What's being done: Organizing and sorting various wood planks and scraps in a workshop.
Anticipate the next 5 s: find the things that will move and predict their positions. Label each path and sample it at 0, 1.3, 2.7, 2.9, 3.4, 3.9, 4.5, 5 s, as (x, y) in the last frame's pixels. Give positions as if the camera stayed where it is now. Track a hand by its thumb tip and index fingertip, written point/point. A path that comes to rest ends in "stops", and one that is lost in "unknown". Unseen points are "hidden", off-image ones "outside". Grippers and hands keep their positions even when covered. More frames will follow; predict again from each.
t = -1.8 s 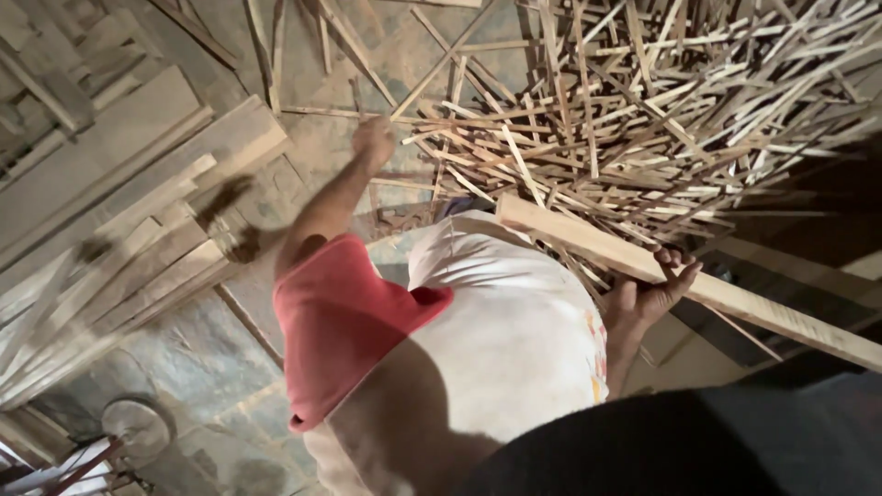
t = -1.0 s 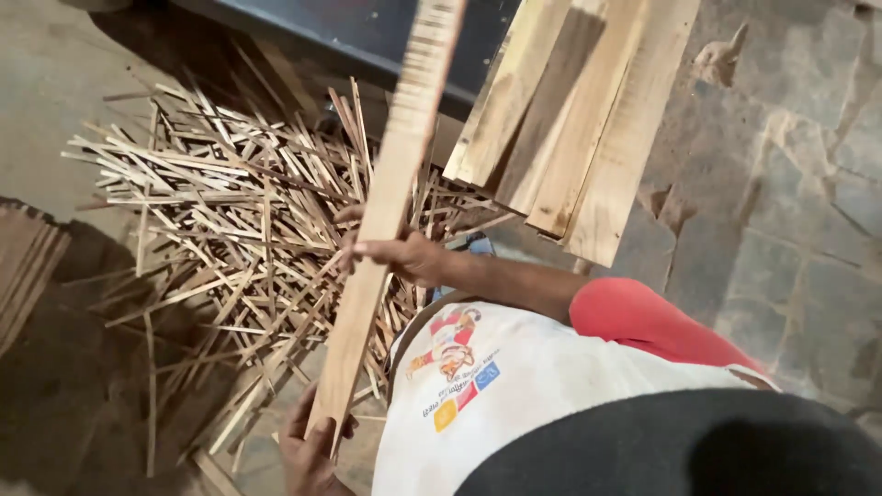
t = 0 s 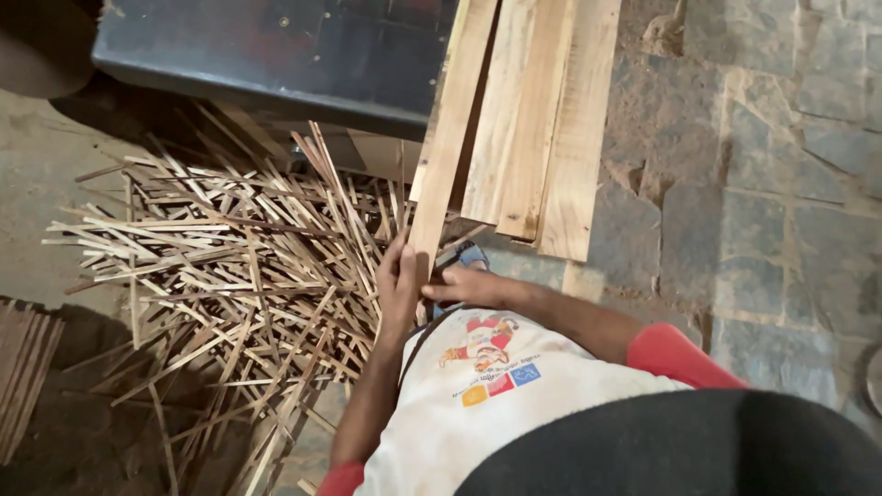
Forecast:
narrow pale wood plank: (446, 138) (468, 116) (475, 114) stops
pale plank with dark knots: hidden hidden (358, 78) (358, 78) (348, 127) (334, 152) (327, 249) (329, 268)
long plank with pale edge: hidden hidden (397, 78) (397, 78) (391, 123) (376, 149) (363, 238) (358, 256)
left hand: (408, 249)/(406, 230) (451, 170)/(444, 145) (401, 150)/(381, 136) (352, 148)/(333, 159) (348, 184)/(340, 186) (334, 252)/(329, 245) (318, 397)/(319, 386) (329, 459)/(317, 433)
right hand: (424, 293)/(424, 300) (545, 293)/(510, 263) (594, 155)/(600, 128) (619, 181)/(661, 149) (484, 264)/(474, 236) (381, 298)/(370, 287) (386, 218)/(355, 235) (362, 224)/(319, 249)

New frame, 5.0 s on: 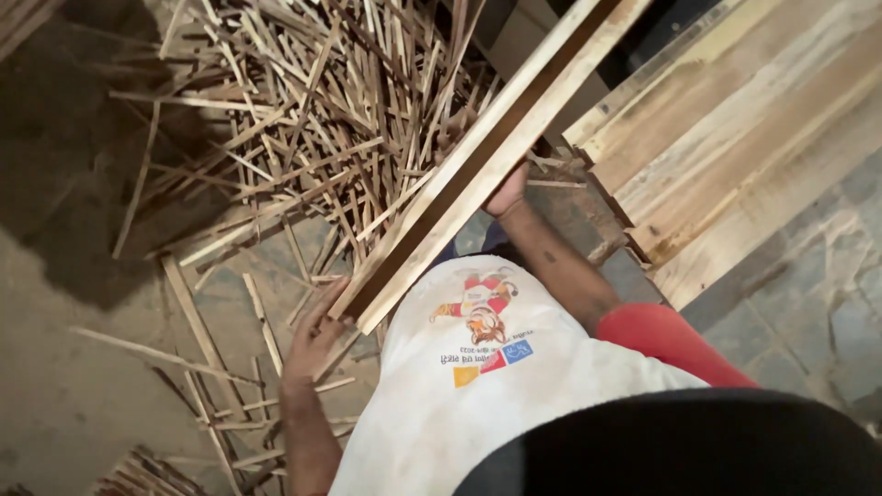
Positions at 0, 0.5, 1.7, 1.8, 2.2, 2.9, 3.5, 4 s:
pale plank with dark knots: (469, 149) (502, 112) (716, 173) (733, 170) (794, 147) (786, 136) (782, 131) (785, 161)
long plank with pale edge: (503, 158) (515, 157) outside (880, 423) (838, 449) outside outside (859, 409)
left hand: (338, 308)/(337, 278) (414, 278)/(399, 238) (604, 302)/(576, 241) (620, 298)/(592, 240) (704, 251)/(678, 191) (747, 215)/(754, 163) (750, 215)/(764, 163) (724, 266)/(730, 223)
right hand: (521, 126)/(464, 119) (536, 127)/(476, 114) (854, 433)/outside outside outside outside outside outside

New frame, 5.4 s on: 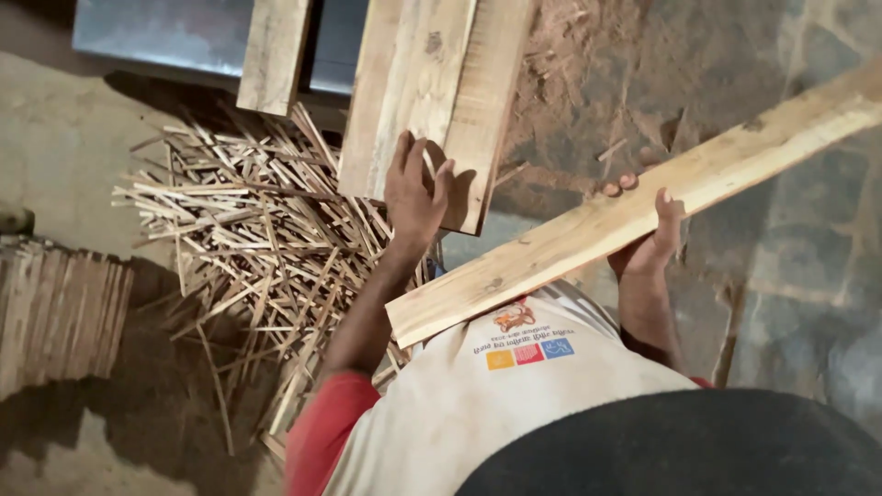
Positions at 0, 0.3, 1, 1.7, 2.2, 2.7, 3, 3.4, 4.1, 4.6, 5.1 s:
pale plank with dark knots: (427, 80) (429, 56) (462, 64) stops
long plank with pale edge: (648, 200) (628, 168) (545, 22) hidden hidden hidden hidden hidden hidden hidden hidden
wide plank with wavy grain: (274, 52) (274, 52) (259, 35) (270, 47) (244, 105) (286, 187) (288, 211) (294, 196) (360, 167) (372, 118) (376, 80)
left hand: (451, 165)/(422, 137) (387, 152)/(373, 133) (283, 169)/(223, 133) (292, 197)/(236, 156) (278, 233)/(221, 196) (305, 311)/(261, 279) (294, 337)/(290, 314) (319, 380)/(312, 360) (310, 328)/(303, 309) (335, 203)/(337, 182) (339, 169)/(347, 158)
right hand: (668, 193)/(650, 162) (658, 142)/(635, 106) (572, 30)/outside unknown

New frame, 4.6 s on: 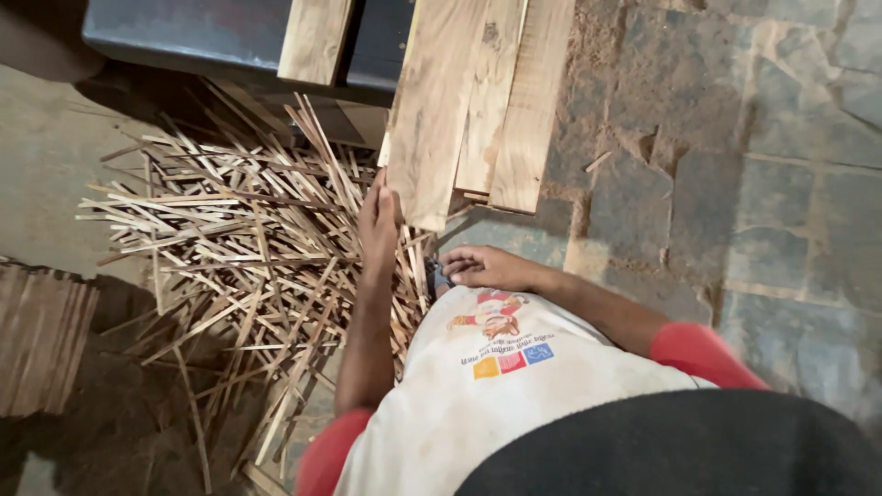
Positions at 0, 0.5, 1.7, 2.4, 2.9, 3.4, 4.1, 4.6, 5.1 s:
wide plank with wavy grain: (433, 103) (436, 69) stops
wide plank with yellowish streak: (314, 39) (314, 39) (216, 177) (316, 265) (364, 222) (525, 125) (575, 51) (549, 44) (571, 41)
left hand: (385, 190)/(384, 170) (387, 158)/(392, 149) (266, 181)/(270, 211) (346, 411)/(357, 412) (319, 423)/(324, 416) (427, 269)/(428, 266) (502, 164)/(491, 134) (499, 143)/(486, 118) (532, 160)/(512, 125)
right hand: (454, 281)/(440, 260) (456, 274)/(443, 252) (451, 275)/(439, 252) (370, 310)/(374, 292) (368, 288)/(366, 280) (501, 102)/(498, 76) (555, 115)/(584, 56) (543, 100)/(582, 50) (552, 107)/(593, 62)

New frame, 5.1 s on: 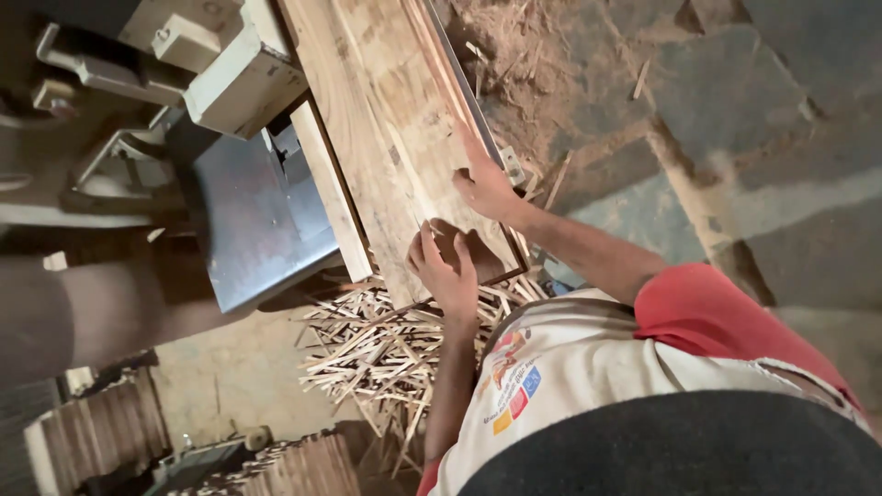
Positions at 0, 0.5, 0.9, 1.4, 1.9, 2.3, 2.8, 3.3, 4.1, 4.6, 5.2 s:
wide plank with yellowish streak: (420, 131) (438, 163) stops
narrow plank with orange edge: (331, 190) (331, 190) (337, 285) (327, 313) (324, 300) (350, 259) (377, 132) outside hidden hidden hidden
plank with dark edge and end: hidden hidden hidden hidden hidden (293, 148) (293, 148) (293, 148) (293, 148) (367, 259) (385, 366)
left hand: (462, 237)/(429, 222) (464, 242)/(439, 223) (384, 279)/(333, 286) (414, 363)/(384, 359) (442, 408)/(410, 383) (432, 353)/(401, 323) (439, 259)/(403, 226) (469, 225)/(424, 207) (395, 251)/(382, 242) (400, 283)/(347, 282) (440, 433)/(404, 403)
right hand: (457, 174)/(461, 115) (437, 81)/(428, 51) (451, 129)/(436, 97) (460, 165)/(457, 114) (465, 166)/(468, 106) (439, 224)/(429, 165) (404, 136)/(381, 73) outside unknown

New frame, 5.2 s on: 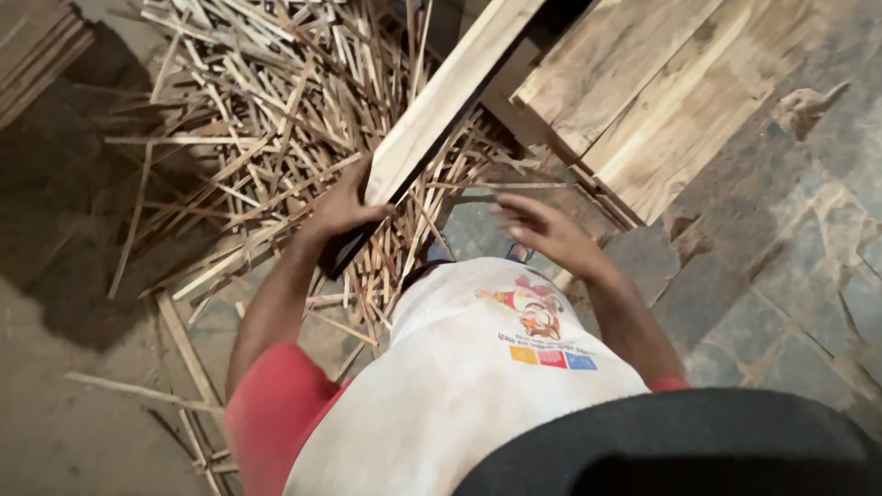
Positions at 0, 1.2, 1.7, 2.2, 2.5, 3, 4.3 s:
plank with dark edge and end: (438, 110) (672, 32) outside hidden hidden hidden hidden
left hand: (397, 214)/(372, 148) (541, 141)/(561, 140) (669, 180)/(680, 107) (692, 166)/(690, 100) (685, 171)/(686, 107) (658, 218)/(695, 138) outside
right hand: (510, 233)/(501, 196) (644, 132)/(697, 72) outside unknown

